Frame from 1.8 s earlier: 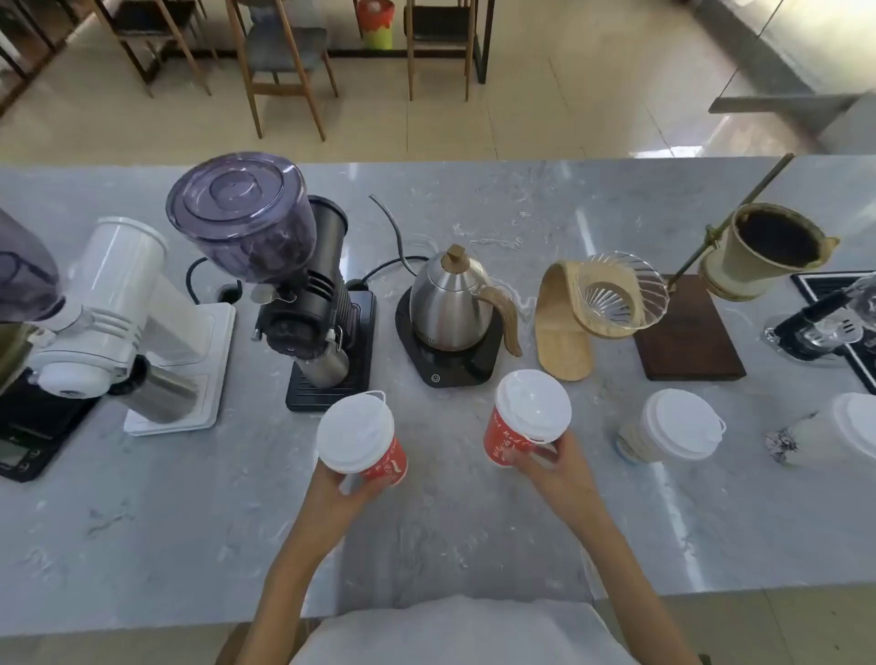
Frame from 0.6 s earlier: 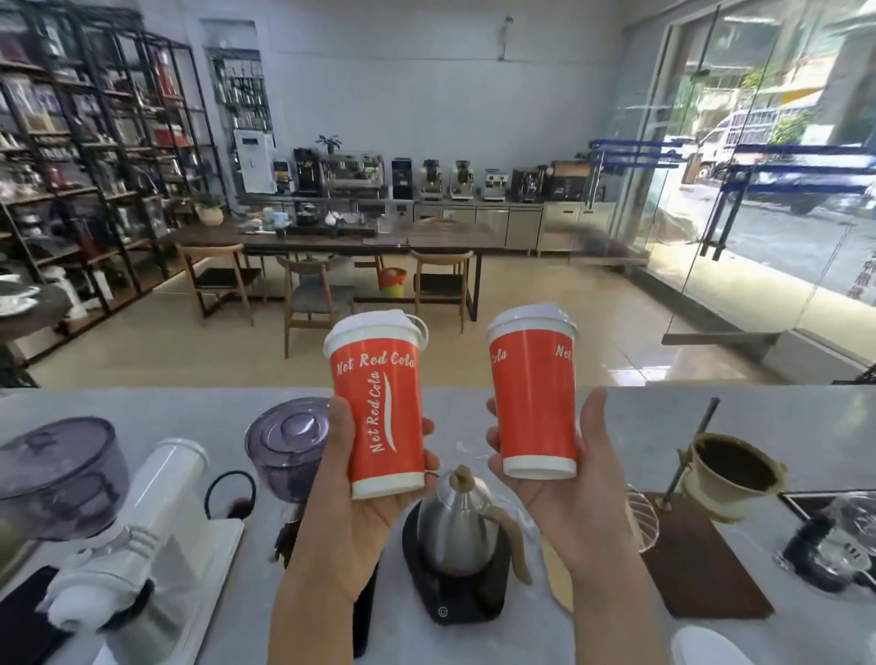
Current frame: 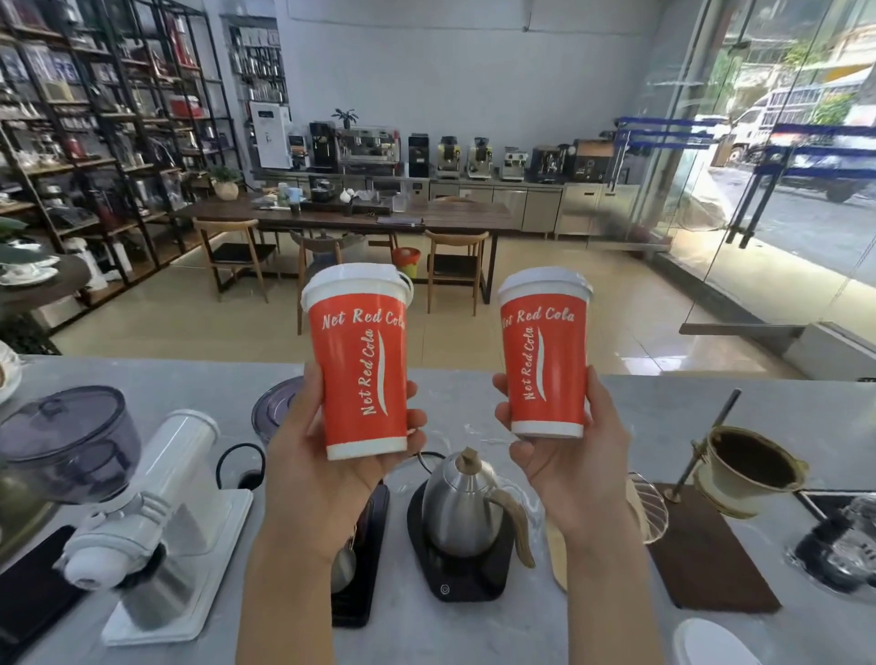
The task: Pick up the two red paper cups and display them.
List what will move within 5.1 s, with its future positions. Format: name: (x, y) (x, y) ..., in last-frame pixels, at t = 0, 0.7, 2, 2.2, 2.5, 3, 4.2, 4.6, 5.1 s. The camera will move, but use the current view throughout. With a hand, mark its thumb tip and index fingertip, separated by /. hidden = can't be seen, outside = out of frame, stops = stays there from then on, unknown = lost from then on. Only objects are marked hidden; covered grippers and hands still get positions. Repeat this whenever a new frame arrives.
red paper cup with white lid: (360, 361) (349, 377) (335, 372) (345, 375) (343, 381) (347, 394) (351, 395) (353, 382) (334, 388)
red paper cup with white lid: (546, 352) (529, 362) (535, 354) (521, 363) (517, 367) (520, 378) (514, 380) (499, 377) (527, 376)
left hand: (321, 365)/(392, 365) (316, 380)/(392, 372) (333, 385)/(359, 354) (347, 392)/(360, 359) (297, 388)/(362, 362) (321, 395)/(375, 377) (324, 393)/(374, 372) (314, 378)/(384, 365) (298, 383)/(363, 369)
right hand: (584, 365)/(507, 362) (584, 376)/(526, 359) (566, 375)/(484, 372) (548, 383)/(476, 377) (552, 384)/(479, 380) (555, 388)/(488, 381) (546, 385)/(488, 385) (519, 394)/(492, 368) (566, 375)/(478, 380)

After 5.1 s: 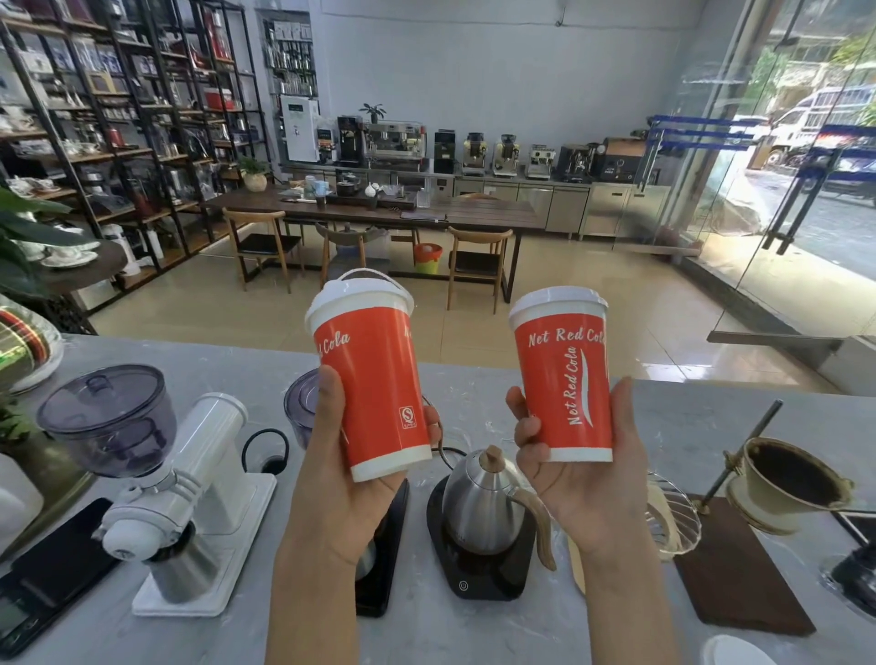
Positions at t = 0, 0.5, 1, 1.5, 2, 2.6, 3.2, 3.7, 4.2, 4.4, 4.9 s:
red paper cup with white lid: (371, 377) (370, 387) (348, 380) (366, 383) (374, 374) (367, 373) (395, 389) (402, 389) (413, 418) (433, 409) (460, 370)
red paper cup with white lid: (565, 374) (553, 390) (553, 385) (545, 391) (543, 389) (554, 391) (582, 398) (591, 408) (589, 447) (596, 434) (619, 384)
left hand: (340, 369)/(397, 360) (344, 382)/(394, 371) (311, 373)/(395, 364) (337, 377)/(398, 363) (345, 367)/(396, 357) (336, 372)/(393, 356) (367, 387)/(408, 363) (378, 377)/(414, 367) (392, 404)/(428, 396) (422, 396)/(447, 390) (474, 362)/(474, 356)
right hand: (607, 375)/(514, 376) (592, 387)/(514, 390) (607, 375)/(515, 382) (572, 385)/(503, 387) (574, 378)/(500, 379) (587, 378)/(519, 375) (615, 383)/(531, 382) (621, 391)/(541, 387) (630, 426)/(547, 419) (634, 413)/(562, 407) (636, 367)/(590, 366)

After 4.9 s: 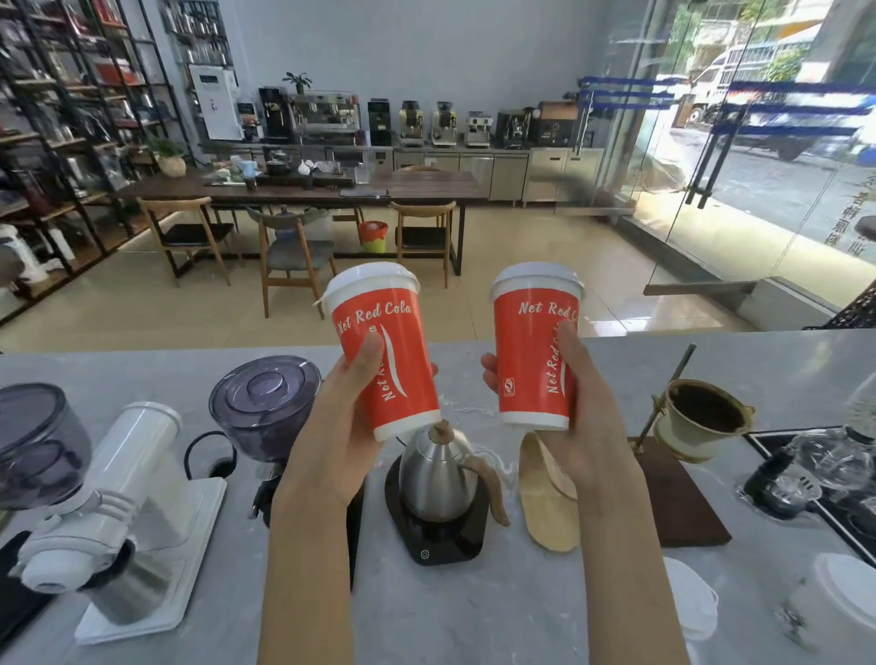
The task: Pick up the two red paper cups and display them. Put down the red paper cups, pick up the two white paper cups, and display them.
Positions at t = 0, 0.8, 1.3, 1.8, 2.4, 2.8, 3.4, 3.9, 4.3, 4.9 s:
red paper cup with white lid: (385, 351) outside (320, 647) (326, 645) (336, 630) stops
red paper cup with white lid: (537, 347) (514, 650) (476, 628) (473, 621) (476, 627) (482, 607) stops
white illustrated paper cup with lid: (686, 603) (686, 603) (686, 603) (686, 603) (686, 603) (686, 603) (686, 603) (770, 473) (858, 318) outside
white illustrated paper cup with lid: (831, 606) (831, 606) (831, 606) (831, 606) (831, 606) (831, 606) (831, 606) (867, 465) outside outside
left hand: (390, 342)/(400, 334) outside/(321, 658) outside/(317, 626) outside/(328, 634) outside outside (688, 664)/(624, 580) (827, 488)/(711, 437) (872, 322)/(866, 308) (840, 348)/outside
right hand: (549, 330)/(515, 333) outside/(525, 618) outside/(497, 599) outside/(484, 601) outside/(489, 625) outside outside/(857, 604) outside/(872, 447) outside outside

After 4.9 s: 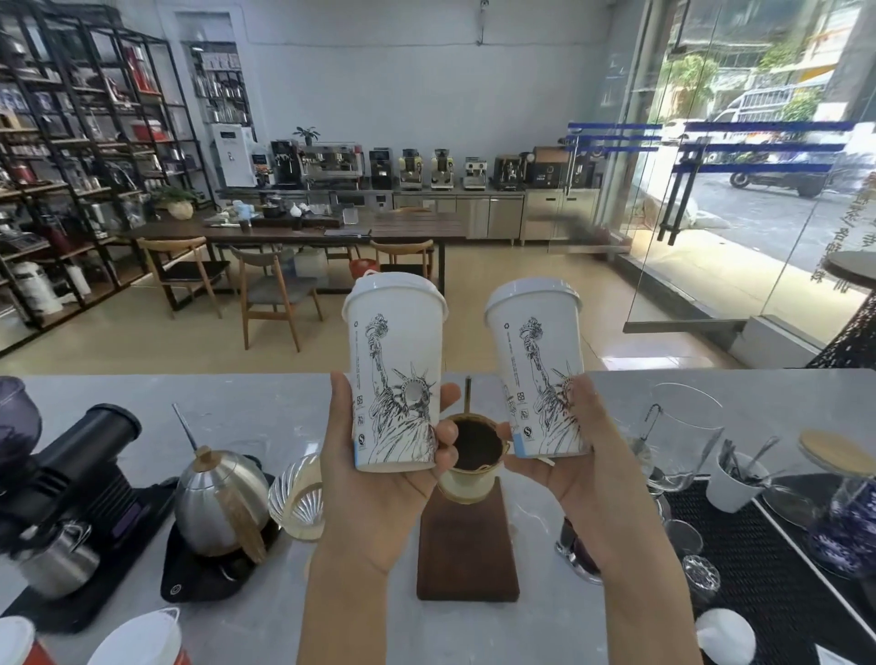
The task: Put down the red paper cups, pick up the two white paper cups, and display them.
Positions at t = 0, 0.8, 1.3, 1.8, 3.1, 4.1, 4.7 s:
white illustrated paper cup with lid: (396, 372) (422, 371) (427, 374) (422, 379) (415, 384) (413, 381) (432, 387)
white illustrated paper cup with lid: (538, 367) (565, 369) (565, 379) (566, 381) (556, 401) (562, 416) (569, 412)
left hand: (351, 372)/(437, 363) (398, 384)/(462, 372) (396, 381)/(460, 369) (404, 389)/(437, 368) (377, 381)/(444, 374) (385, 386)/(434, 369) (420, 384)/(446, 367)
right hand: (576, 383)/(527, 371) (587, 402)/(556, 371) (603, 404)/(540, 388) (613, 394)/(534, 382) (593, 405)/(536, 394) (593, 407)/(532, 397) (601, 403)/(535, 390)

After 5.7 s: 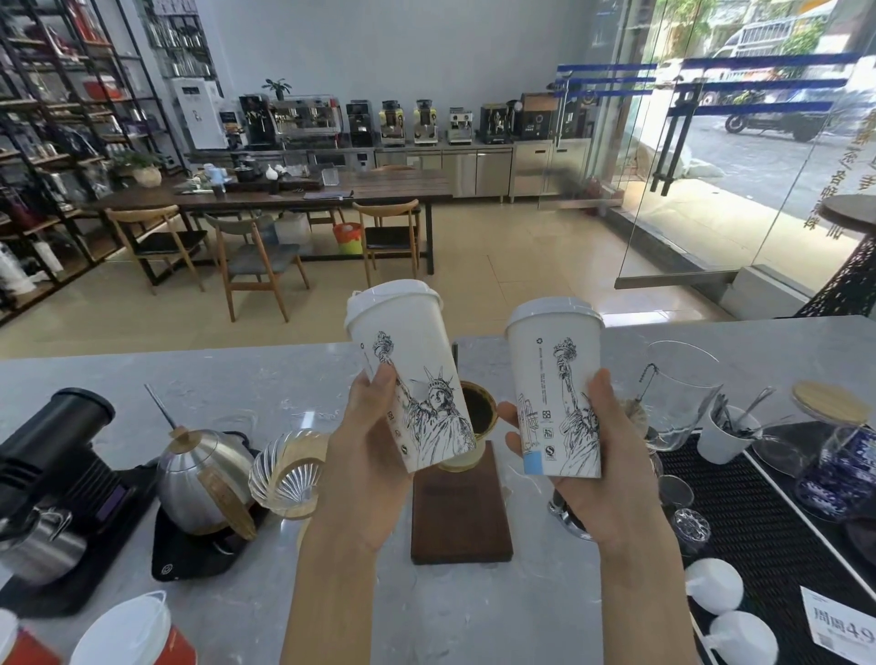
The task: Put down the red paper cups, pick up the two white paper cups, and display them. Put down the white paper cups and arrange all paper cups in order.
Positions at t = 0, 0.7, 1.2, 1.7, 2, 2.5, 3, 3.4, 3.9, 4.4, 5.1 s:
white illustrated paper cup with lid: (412, 374) (344, 411) (203, 533) outside outside (254, 627) (279, 619) (279, 623) (278, 625) (275, 625) (280, 618)
white illustrated paper cup with lid: (557, 388) (503, 407) (383, 489) outside (346, 651) (428, 619) (432, 616) (440, 613) stops
left hand: (392, 371)/(412, 353) (314, 399)/(386, 387) (241, 546)/(244, 492) outside outside/(226, 643) outside/(264, 604) outside/(283, 617) outside/(281, 619) outside/(286, 620) outside/(268, 605) outside/(274, 609)
right hand: (596, 373)/(537, 359) (542, 384)/(470, 388) (403, 476)/(384, 457) outside outside/(404, 615) (414, 663)/(464, 595) outside/(439, 611) (416, 663)/(459, 615) (418, 662)/(462, 616) (417, 660)/(458, 617) outside/(459, 622)

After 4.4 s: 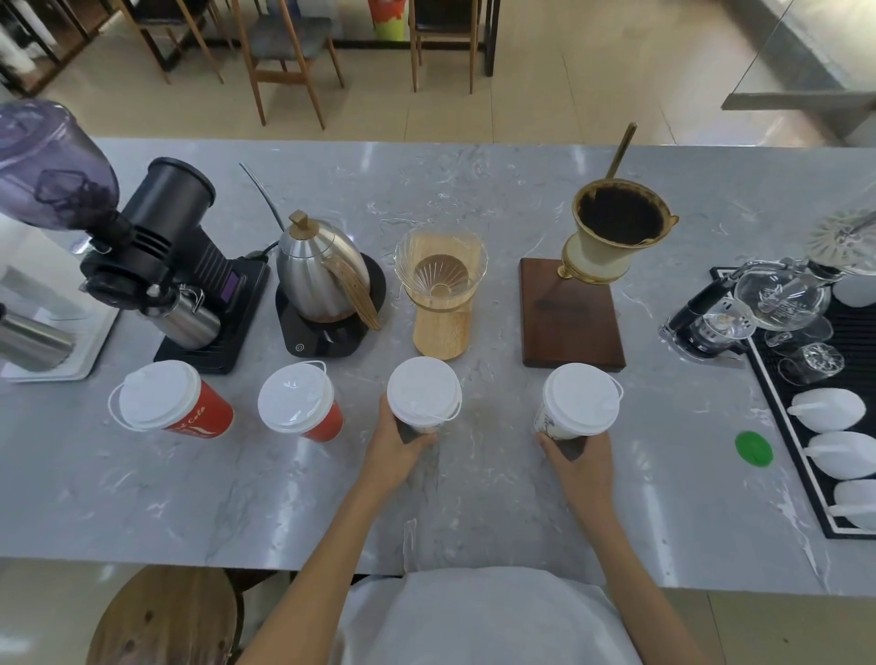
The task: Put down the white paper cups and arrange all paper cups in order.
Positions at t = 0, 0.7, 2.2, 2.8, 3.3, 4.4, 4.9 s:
red paper cup with white lid: (175, 400) (175, 400) (175, 400) (175, 400) (173, 401) (326, 125) (343, 147)
red paper cup with white lid: (302, 403) (302, 403) (302, 403) (302, 403) (283, 394) (411, 116) (411, 149)
left hand: (440, 434)/(400, 384) (436, 433)/(404, 388) (233, 523)/(243, 489) (235, 506)/(233, 489) (197, 430)/(141, 378) (347, 141)/(312, 121) (359, 171)/(334, 152)
right hand: (537, 437)/(574, 410) (542, 446)/(576, 414) (342, 536)/(362, 493) (423, 533)/(431, 509) (264, 430)/(302, 375) (400, 141)/(421, 108) (403, 176)/(430, 148)

